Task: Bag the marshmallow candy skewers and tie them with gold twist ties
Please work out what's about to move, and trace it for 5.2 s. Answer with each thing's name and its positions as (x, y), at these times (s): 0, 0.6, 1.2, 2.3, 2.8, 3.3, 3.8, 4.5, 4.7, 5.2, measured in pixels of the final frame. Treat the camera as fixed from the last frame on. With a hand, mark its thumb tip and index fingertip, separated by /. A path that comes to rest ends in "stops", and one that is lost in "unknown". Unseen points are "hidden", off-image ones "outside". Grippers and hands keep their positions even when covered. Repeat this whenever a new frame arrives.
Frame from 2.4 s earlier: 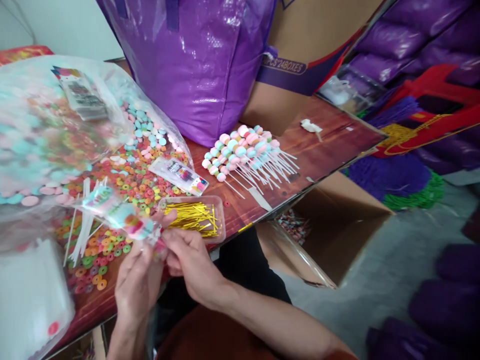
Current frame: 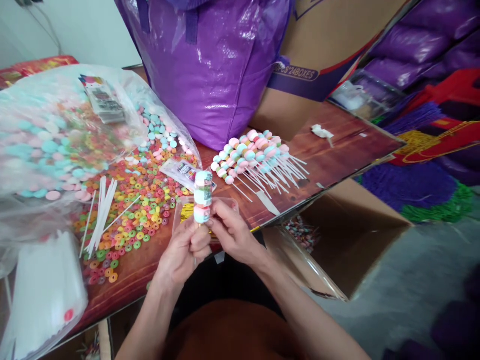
marshmallow skewer in printed clear wrapper: (203, 198) (193, 188) (202, 190) (235, 190) hidden hidden hidden hidden hidden hidden
gold twist tie: (203, 226) (197, 211) (200, 213) (234, 221) hidden hidden hidden hidden hidden hidden
printed clear candy bag: hidden hidden hidden (202, 179) (203, 181) (204, 183) (201, 200) (197, 196) (191, 194) (181, 191)
pastel marshmallow skewer: hidden hidden hidden hidden hidden hidden (224, 171) (224, 171) (224, 171) (232, 184)
left hand: (204, 218)/(200, 223) (198, 212)/(192, 214) (203, 212)/(195, 215) (258, 215)/(255, 225) (198, 176)/(196, 180) (210, 190)/(202, 196) (201, 199)/(198, 206) (187, 190)/(183, 199) (176, 186)/(176, 196) (165, 185)/(169, 194)
right hand: (208, 219)/(211, 228) (211, 216)/(198, 217) (206, 218)/(198, 220) (254, 229)/(247, 223) (326, 221)/(319, 219) (218, 191)/(214, 196) (217, 202)/(213, 211) (236, 180)/(234, 194) (238, 186)/(237, 183) (255, 202)/(249, 206)

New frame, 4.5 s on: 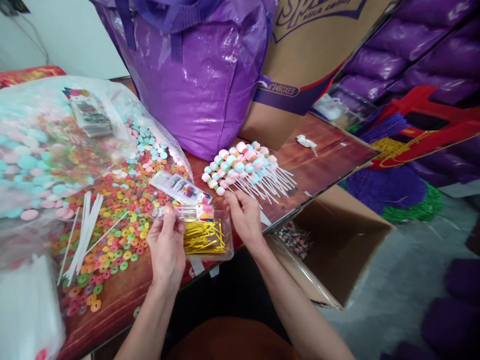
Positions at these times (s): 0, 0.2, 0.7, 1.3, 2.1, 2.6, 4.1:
printed clear candy bag: (186, 212) (180, 210) (170, 206) (170, 211) (182, 216) (177, 215) (151, 215)
pastel marshmallow skewer: (214, 184) (214, 184) (221, 199) (209, 218) (196, 220) (181, 218) (151, 218)
left hand: (175, 207)/(172, 216) (163, 203)/(164, 212) (153, 200)/(158, 209) (157, 205)/(159, 212) (173, 208)/(175, 214) (189, 212)/(196, 214) (162, 239)/(159, 241)
right hand: (226, 192)/(224, 207) (229, 197)/(228, 194) (245, 216)/(240, 220) (246, 231)/(237, 233) (231, 231)/(226, 239) (214, 233)/(203, 235) (209, 230)/(202, 229)

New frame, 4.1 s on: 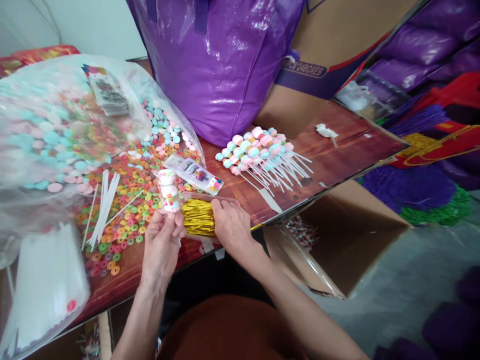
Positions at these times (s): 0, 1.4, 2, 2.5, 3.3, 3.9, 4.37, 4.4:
printed clear candy bag: (168, 191) (211, 190) (205, 183) (212, 181) (339, 207) hidden hidden hidden
pastel marshmallow skewer: (169, 193) (210, 191) (204, 185) (212, 183) (340, 207) hidden hidden hidden
gold twist tie: hidden (205, 214) (208, 207) (213, 217) (318, 225) hidden hidden hidden
printed clear candy bag: hidden hidden hidden hidden (196, 172) (210, 182) (203, 191) (204, 191)
left hand: (179, 213)/(175, 216) (207, 208)/(205, 212) (209, 207)/(203, 207) (209, 200)/(216, 203) (219, 179)/(216, 178) (219, 178)/(212, 182) (201, 197)/(204, 200) (199, 195)/(202, 195)
right hand: (220, 212)/(213, 211) (213, 211)/(215, 221) (220, 210)/(204, 210) (221, 208)/(216, 216) (310, 227)/(305, 231) (231, 194)/(233, 187) (221, 195)/(223, 205) (220, 196)/(223, 206)

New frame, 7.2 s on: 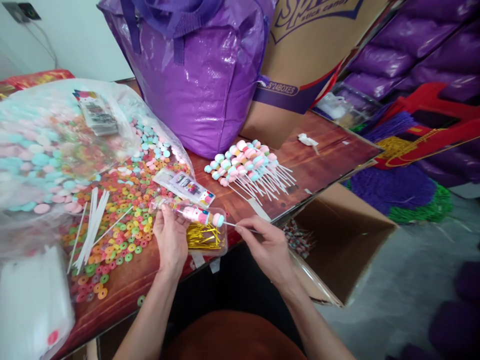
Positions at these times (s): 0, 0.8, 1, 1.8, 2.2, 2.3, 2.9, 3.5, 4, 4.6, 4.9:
printed clear candy bag: (182, 210) (178, 209) (181, 210) (122, 239) (145, 222) (149, 218) (162, 203) (162, 198) (176, 197) (189, 206) (195, 208)
pastel marshmallow skewer: (199, 215) (183, 212) (180, 209) (125, 241) (145, 223) (149, 219) (162, 205) (162, 200) (176, 199) (189, 207) (195, 209)
gold twist tie: hidden hidden hidden hidden hidden hidden hidden (197, 218) (184, 220) (185, 233) (191, 232)
left hand: (166, 202)/(174, 205) (181, 203)/(186, 205) (181, 204)/(190, 207) (150, 266)/(148, 262) (157, 241)/(156, 248) (159, 237)/(158, 243) (170, 224)/(165, 225) (167, 220)/(159, 221) (180, 221)/(171, 220) (186, 225)/(181, 232) (189, 224)/(187, 227)
right hand: (239, 225)/(236, 231) (211, 233)/(207, 246) (206, 227)/(201, 237) (158, 264)/(157, 289) (197, 232)/(194, 234) (195, 230)/(193, 234) (207, 225)/(202, 227) (206, 218)/(203, 224) (198, 221)/(195, 227) (191, 226)/(195, 237) (198, 227)/(194, 233)

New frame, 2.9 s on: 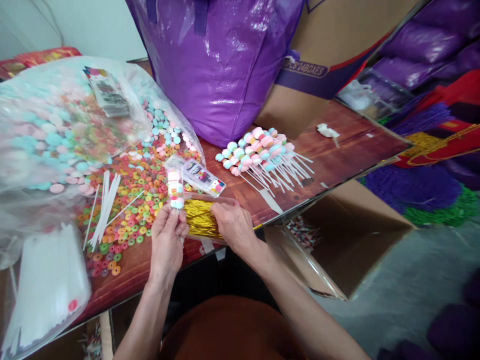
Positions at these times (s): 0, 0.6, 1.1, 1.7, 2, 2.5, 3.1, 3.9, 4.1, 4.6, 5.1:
printed clear candy bag: (175, 187) (176, 182) (191, 182) (205, 191) (209, 194) (202, 186) (210, 188) (226, 189) (236, 192) (331, 202) hidden
pastel marshmallow skewer: (175, 189) (176, 184) (191, 184) (205, 192) (209, 195) (202, 186) (210, 189) (228, 191) (236, 193) (330, 203) hidden
gold twist tie: hidden (209, 205) (198, 206) (200, 218) (205, 217) (205, 212) (211, 218) (231, 214) (249, 217) (319, 231) hidden
left hand: (184, 208)/(178, 210) (182, 205)/(172, 206) (194, 207)/(184, 205) (201, 210)/(195, 217) (203, 209)/(201, 212) (206, 207)/(198, 211) (199, 195)/(215, 198) (224, 204)/(236, 219) (255, 214)/(255, 218) (247, 193)/(247, 198) (214, 175)/(211, 180)
right hand: (218, 212)/(213, 215) (219, 205)/(215, 211) (213, 207)/(209, 213) (206, 211)/(210, 223) (212, 213)/(208, 219) (216, 213)/(202, 210) (219, 211)/(215, 217) (244, 215)/(234, 214) (263, 221)/(253, 214) (312, 236)/(301, 240) (260, 206)/(253, 203)

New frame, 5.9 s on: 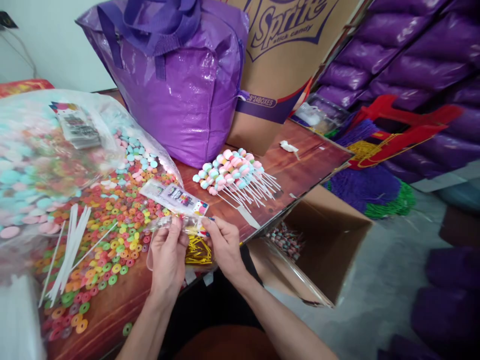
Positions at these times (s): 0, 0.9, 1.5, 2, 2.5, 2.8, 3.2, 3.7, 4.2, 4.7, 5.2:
printed clear candy bag: (182, 223) (174, 215) (173, 215) (175, 224) (175, 225) (161, 217) (123, 243) (142, 225) (170, 215) (186, 216) (183, 221)
pastel marshmallow skewer: hidden hidden (211, 219) (188, 228) (172, 224) (162, 218) (125, 245) (142, 227) (170, 216) (186, 217) (183, 222)
gold twist tie: hidden hidden hidden hidden hidden hidden hidden hidden (167, 250) (179, 241) (181, 250)
left hand: (177, 217)/(173, 229) (152, 212)/(153, 215) (149, 210)/(150, 215) (164, 218)/(165, 221) (179, 222)/(183, 222) (179, 233)/(185, 227) (140, 271)/(142, 280) (151, 248)/(148, 254) (168, 238)/(167, 237) (178, 242)/(176, 239) (182, 241)/(177, 250)
right hand: (205, 217)/(209, 237) (230, 189)/(225, 192) (245, 232)/(239, 235) (221, 239)/(219, 247) (209, 235)/(204, 227) (184, 237)/(183, 239) (156, 277)/(157, 298) (195, 233)/(190, 235) (175, 249)/(171, 255) (180, 241)/(188, 250) (186, 244)/(189, 250)

